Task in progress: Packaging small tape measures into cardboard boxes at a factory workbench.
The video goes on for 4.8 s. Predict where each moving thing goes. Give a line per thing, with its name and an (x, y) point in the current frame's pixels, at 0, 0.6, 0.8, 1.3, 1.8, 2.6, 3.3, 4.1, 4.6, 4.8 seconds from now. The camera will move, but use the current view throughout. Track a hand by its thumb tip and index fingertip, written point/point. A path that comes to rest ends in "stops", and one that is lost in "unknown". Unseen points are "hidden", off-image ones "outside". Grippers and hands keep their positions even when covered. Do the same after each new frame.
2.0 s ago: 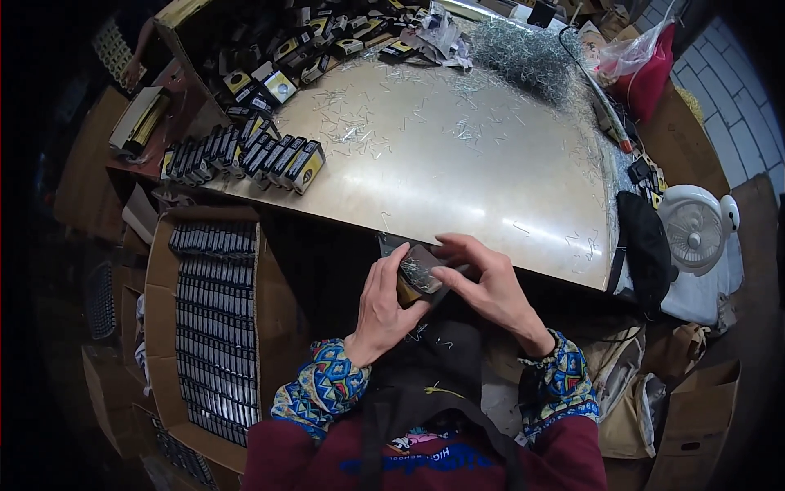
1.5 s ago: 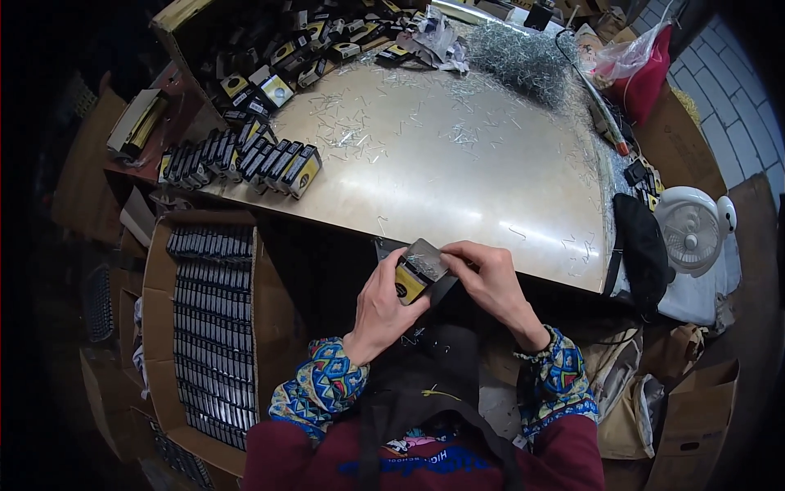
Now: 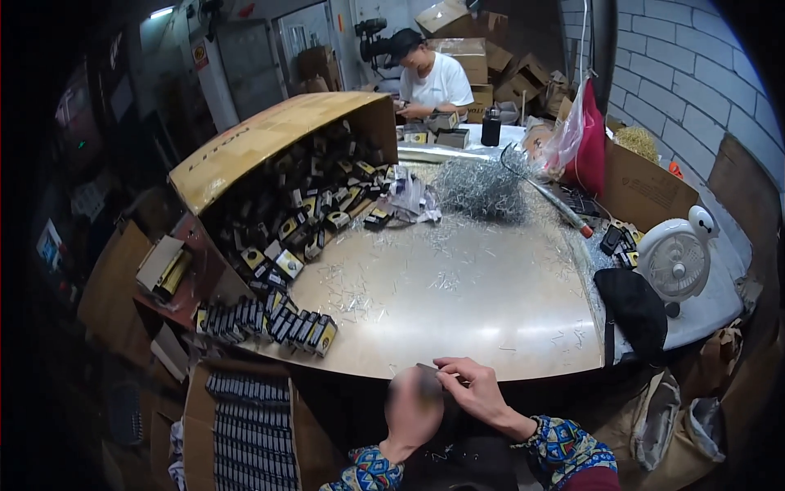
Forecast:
small black and yellow box: (424, 387) (423, 393) (428, 393) (429, 396) (425, 397) (459, 331) (338, 322) stops
small black and yellow box: hidden hidden hidden hidden hidden hidden hidden (385, 247) (407, 349) (376, 411)
bunch of silver paper clips: hidden hidden hidden hidden hidden hidden hidden (443, 306) (461, 314) (456, 336)
left hand: (440, 405)/(417, 369) (441, 403)/(407, 365) (441, 402)/(421, 374) (443, 403)/(419, 376) (439, 402)/(417, 382) (434, 367)/(424, 345) (342, 259)/(339, 246) (399, 254)/(378, 218) (409, 364)/(396, 340) (359, 394)/(371, 386)
right hand: (439, 377)/(438, 373) (443, 380)/(442, 368) (438, 396)/(436, 377) (438, 393)/(434, 382) (437, 397)/(433, 387) (471, 342)/(473, 314) (423, 260)/(423, 253) (434, 299)/(429, 277) (474, 283)/(471, 271) (444, 307)/(448, 279)

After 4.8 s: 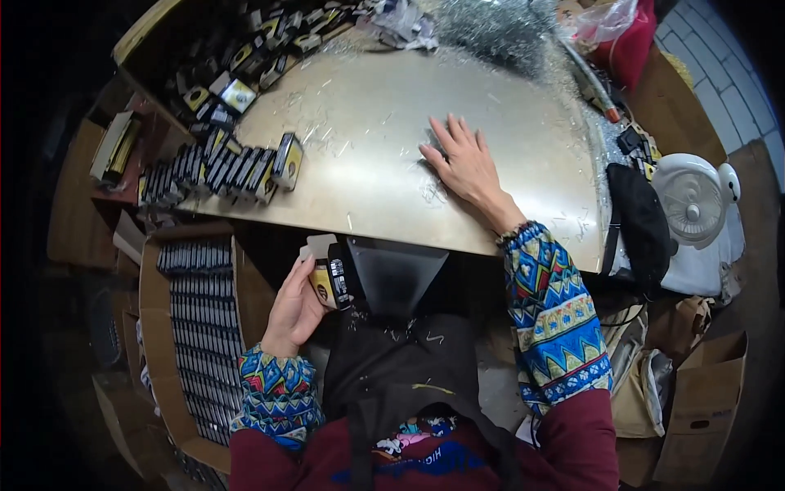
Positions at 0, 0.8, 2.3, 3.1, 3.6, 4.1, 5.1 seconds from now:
small black and yellow box: (329, 279) (384, 332) (391, 287) (384, 294) (379, 286) (383, 286) (370, 285)
bunch of silver paper clips: (435, 190) (392, 314) hidden (395, 276) (393, 267) (397, 265) (384, 271)
left hand: (309, 257)/(324, 246) (400, 337)/(385, 310) (405, 295)/(374, 254) (402, 307)/(379, 265) (403, 302)/(370, 252) (406, 298)/(368, 245) (402, 299)/(367, 252)
right hand: (425, 152)/(434, 118) (423, 276)/(401, 264) (426, 259)/(420, 252) (397, 285)/(394, 265) (403, 270)/(402, 230) (417, 257)/(415, 252) (402, 290)/(395, 258)

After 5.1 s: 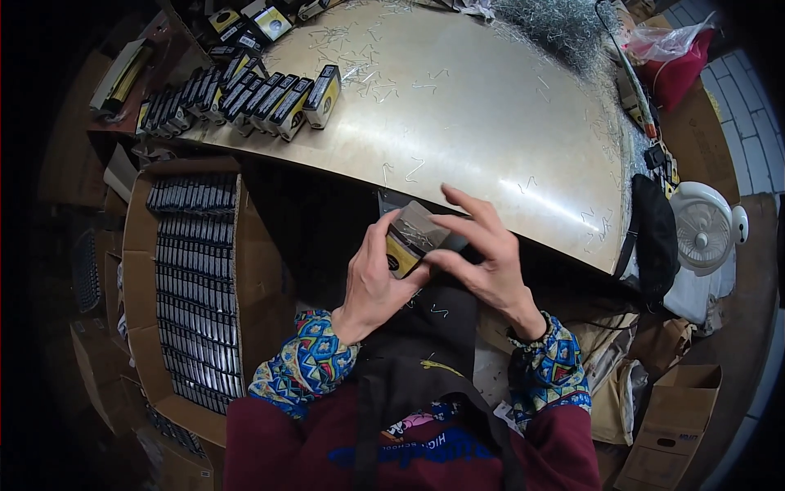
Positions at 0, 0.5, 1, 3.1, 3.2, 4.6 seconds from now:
small black and yellow box: (406, 247) (407, 249) (404, 246) (342, 109) stops
small black and yellow box: hidden hidden hidden (307, 83) (307, 98) (403, 304)
bunch of silver paper clips: hidden hidden hidden (473, 95) (473, 99) (402, 282)
left hand: (424, 267)/(398, 210) (431, 263)/(395, 216) (417, 262)/(393, 227) (326, 57)/(312, 7) (328, 71)/(310, 27) (411, 308)/(391, 275)
right hand: (433, 257)/(433, 221) (424, 258)/(421, 237) (417, 256)/(417, 238) (471, 125)/(462, 105) (473, 134)/(464, 114) (431, 272)/(414, 251)

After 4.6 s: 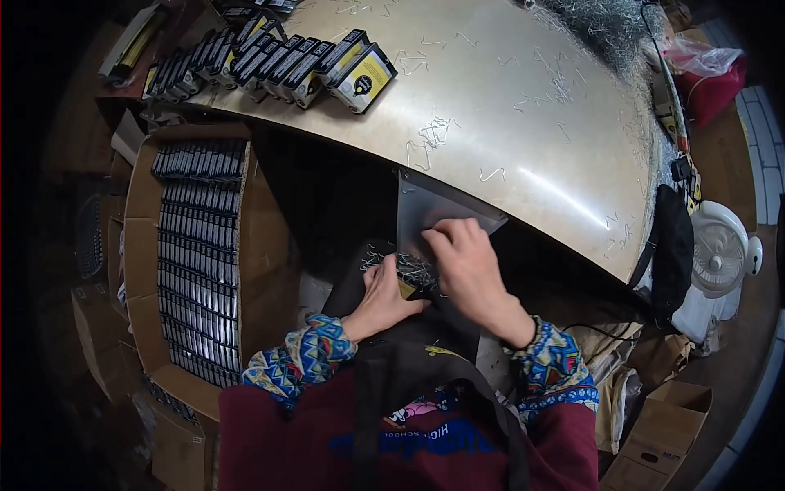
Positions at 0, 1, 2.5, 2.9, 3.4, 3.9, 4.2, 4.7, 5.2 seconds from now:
small black and yellow box: (411, 287) (415, 254) (432, 229) (482, 226) (512, 160) (393, 84) stops
small black and yellow box: hidden hidden hidden hidden hidden hidden hidden outside (300, 187)
bunch of silver paper clips: (413, 268) (431, 238) hidden hidden hidden hidden hidden hidden hidden
left hand: (419, 293)/(402, 256) (425, 272)/(407, 212) (442, 239)/(420, 201) (481, 238)/(460, 180) (472, 173)/(466, 137) (364, 33)/(359, 19) outside (343, 13)/outside (298, 171)/(323, 161)
right hand: (445, 259)/(429, 236) (454, 239)/(451, 229) (438, 229)/(440, 208) (508, 215)/(514, 195) (512, 177)/(536, 139) (501, 95)/(505, 70) (578, 110)/(591, 94) (557, 99)/(565, 84) (540, 111)/(541, 85)

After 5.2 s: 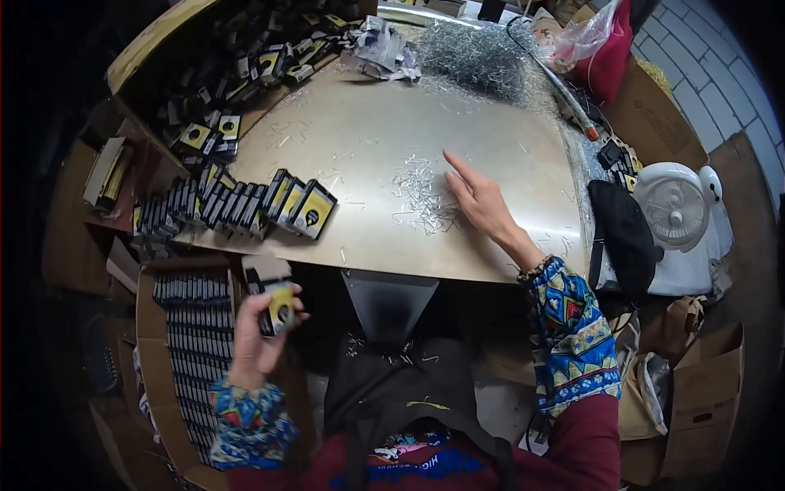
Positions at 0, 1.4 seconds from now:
small black and yellow box: (275, 303) (396, 356)
bunch of silver paper clips: (423, 196) (389, 349)
left hand: (269, 292)/(287, 279) (412, 363)/(377, 333)
right hand: (446, 180)/(444, 155) (403, 336)/(385, 319)

